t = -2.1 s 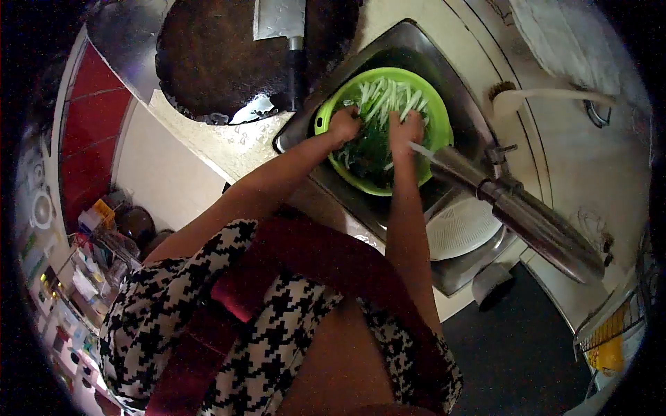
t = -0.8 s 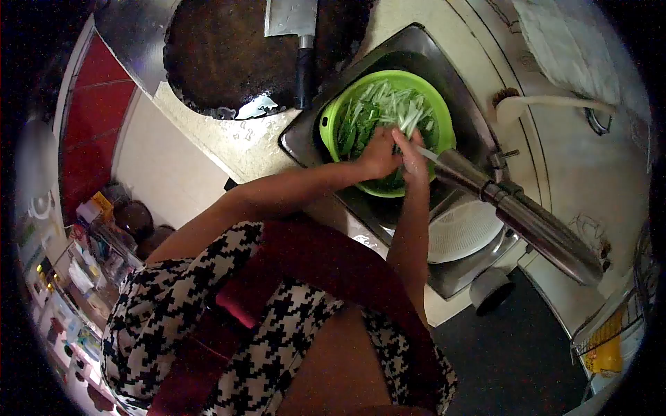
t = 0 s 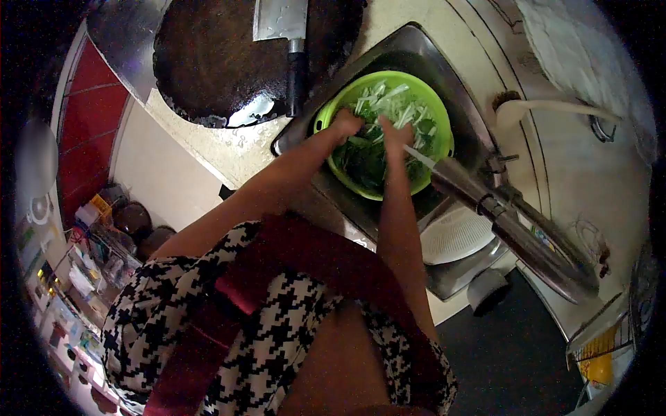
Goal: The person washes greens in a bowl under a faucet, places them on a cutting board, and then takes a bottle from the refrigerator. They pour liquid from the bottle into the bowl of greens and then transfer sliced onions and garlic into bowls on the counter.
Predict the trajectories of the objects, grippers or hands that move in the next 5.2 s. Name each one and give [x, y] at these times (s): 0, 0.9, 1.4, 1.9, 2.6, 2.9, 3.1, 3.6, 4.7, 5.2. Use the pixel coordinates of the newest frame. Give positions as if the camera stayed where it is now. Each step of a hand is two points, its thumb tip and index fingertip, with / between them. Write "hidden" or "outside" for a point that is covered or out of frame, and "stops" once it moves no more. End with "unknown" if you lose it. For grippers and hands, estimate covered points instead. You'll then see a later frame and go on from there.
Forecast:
bunch of leafy greens with white stems: [381, 135] [386, 141] [380, 134] [382, 132] [385, 135] [388, 132] [390, 130] [389, 135] [404, 127] [373, 128]
left hand: [363, 121]/[357, 120] [365, 124]/[357, 109] [365, 124]/[365, 120] [381, 125]/[367, 106] [369, 142]/[351, 106] [385, 134]/[361, 100] [372, 131]/[362, 103] [379, 130]/[352, 99] [402, 152]/[409, 118] [371, 146]/[383, 109]
right hand: [383, 118]/[409, 124] [421, 137]/[421, 136] [384, 103]/[408, 109] [381, 122]/[394, 111] [404, 133]/[438, 134] [387, 134]/[421, 134] [379, 131]/[413, 128] [401, 139]/[426, 139] [403, 151]/[416, 135] [366, 181]/[438, 160]

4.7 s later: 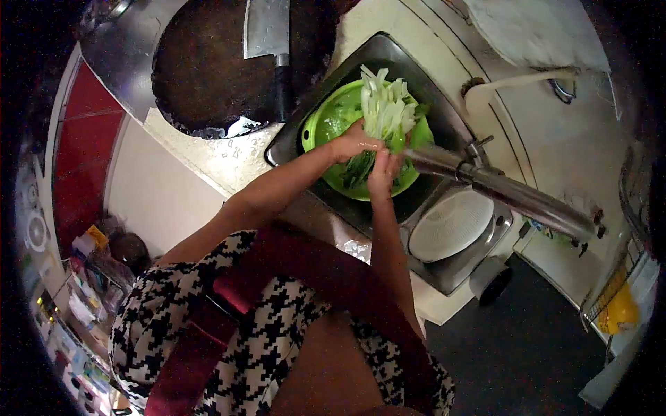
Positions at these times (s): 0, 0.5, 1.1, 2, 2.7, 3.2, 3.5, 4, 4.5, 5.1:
bunch of leafy greens with white stems: [383, 125] [355, 126] [316, 117] [234, 93] [204, 61] [195, 58] [193, 54] [184, 53] [218, 48] [221, 49]
metal faucet lever: [481, 144] [483, 154] [485, 167] [484, 151] stops
left hand: [384, 147]/[387, 118] [355, 140]/[362, 109] [297, 112]/[309, 95] [179, 97]/[226, 53] [147, 61]/[177, 32] [137, 52]/[168, 25] [128, 58]/[165, 28] [132, 55]/[165, 26] [185, 21]/[207, 23] [186, 27]/[206, 29]
right hand: [384, 145]/[394, 132] [353, 169]/[415, 142] [456, 152]/[466, 142] [392, 132]/[410, 142] [364, 114]/[371, 111] [338, 149]/[342, 151] [322, 148]/[332, 146] [378, 139]/[388, 137] [325, 140]/[334, 136] [370, 112]/[381, 115]

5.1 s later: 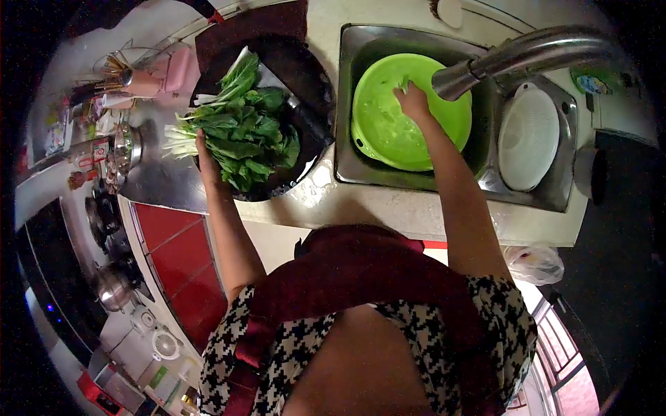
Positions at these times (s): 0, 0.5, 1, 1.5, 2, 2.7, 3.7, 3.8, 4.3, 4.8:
bunch of leafy greens with white stems: [237, 127] [238, 126] [236, 126] [230, 136] [225, 152] [378, 131] [407, 108] [406, 106] [404, 111] [404, 111]
cleaver with black handle: [277, 87] [277, 87] [277, 87] [277, 87] [277, 87] [277, 87] [277, 87] [277, 87] [272, 85] [320, 87]
left hand: [197, 131]/[215, 122] [200, 130]/[215, 132] [205, 134]/[217, 139] [206, 154]/[215, 144] [186, 161]/[207, 142] [384, 129]/[375, 102] [403, 141]/[409, 132] [361, 134]/[364, 122] [199, 120]/[196, 114] [232, 95]/[225, 75]
right hand: [392, 90]/[403, 86] [369, 122]/[370, 115] [401, 129]/[410, 127] [204, 81]/[213, 66] [191, 134]/[222, 109] [386, 113]/[392, 96] [414, 128]/[414, 120] [415, 130]/[419, 124] [284, 117]/[288, 89] [328, 126]/[337, 111]

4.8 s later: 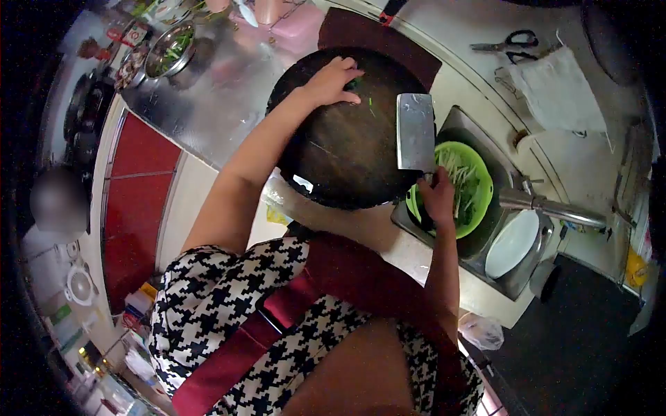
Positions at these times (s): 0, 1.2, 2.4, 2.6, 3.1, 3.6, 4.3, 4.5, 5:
bunch of leafy greens with white stems: [458, 189] [458, 189] [443, 186] [443, 185] [443, 187] [444, 199] stops
cleaver with black handle: [418, 140] [456, 200] [477, 208] [464, 199] [466, 206] [468, 214] [479, 161] [430, 134] [374, 126]
left hand: [357, 94]/[363, 73] [429, 208]/[439, 198] [432, 217]/[430, 202] [427, 215]/[428, 201] [425, 213]/[429, 196] [429, 223]/[435, 212] [443, 201]/[455, 180] [409, 205]/[413, 189] [334, 201]/[327, 165]
right hand: [421, 179]/[431, 172] [465, 222]/[471, 216] [481, 237]/[481, 219] [462, 221]/[462, 206] [465, 234]/[467, 216] [462, 237]/[470, 219] [470, 210]/[480, 193] [439, 188]/[442, 165] [375, 187]/[385, 154]

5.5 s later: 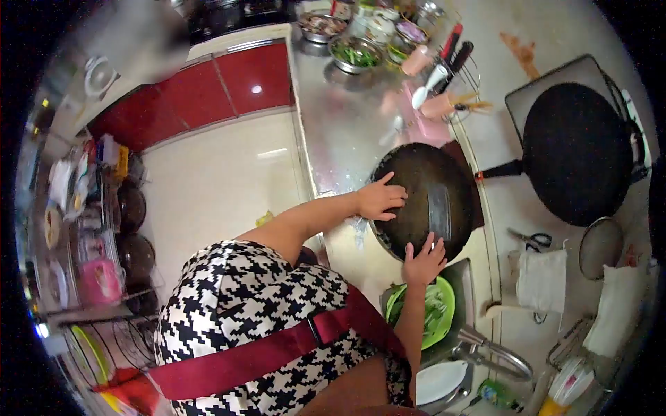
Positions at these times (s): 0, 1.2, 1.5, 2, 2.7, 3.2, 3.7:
round dark cutting board: [421, 203] [443, 204] stops
left hand: [393, 217]/[403, 204] [205, 250]/[202, 248] [185, 226]/[183, 229] [191, 237]/[190, 238] [190, 166]/[189, 168] [182, 134]/[181, 135] [200, 125]/[199, 126]
right hand: [412, 245]/[435, 234] [412, 244]/[431, 234] [333, 200]/[353, 194] [311, 145]/[331, 137] [304, 84]/[320, 75] [326, 97]/[342, 89] [296, 60]/[317, 55]

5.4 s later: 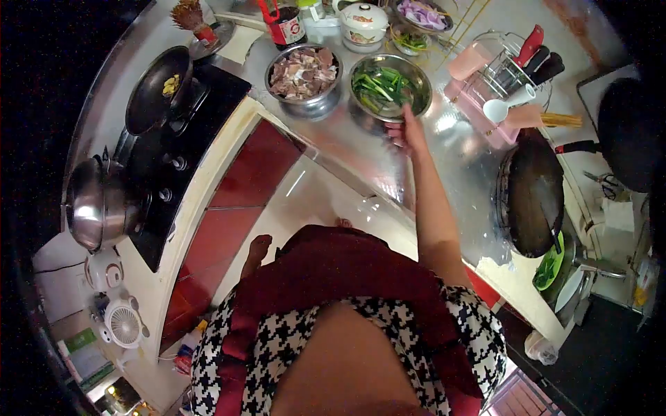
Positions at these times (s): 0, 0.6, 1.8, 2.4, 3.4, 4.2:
steel bowl of cut scallions: [390, 89] [398, 77] [398, 77] [398, 77] [398, 77] hidden
left hand: [267, 244]/[270, 241] [270, 273]/[270, 271] [272, 263]/[273, 264] [273, 248]/[272, 246] [381, 257]/[386, 252] [489, 351]/[493, 344]
right hand: [405, 106]/[397, 115] [358, 100]/[351, 114] [298, 106]/[297, 113] [354, 126]/[345, 129] [445, 370]/[443, 365] outside

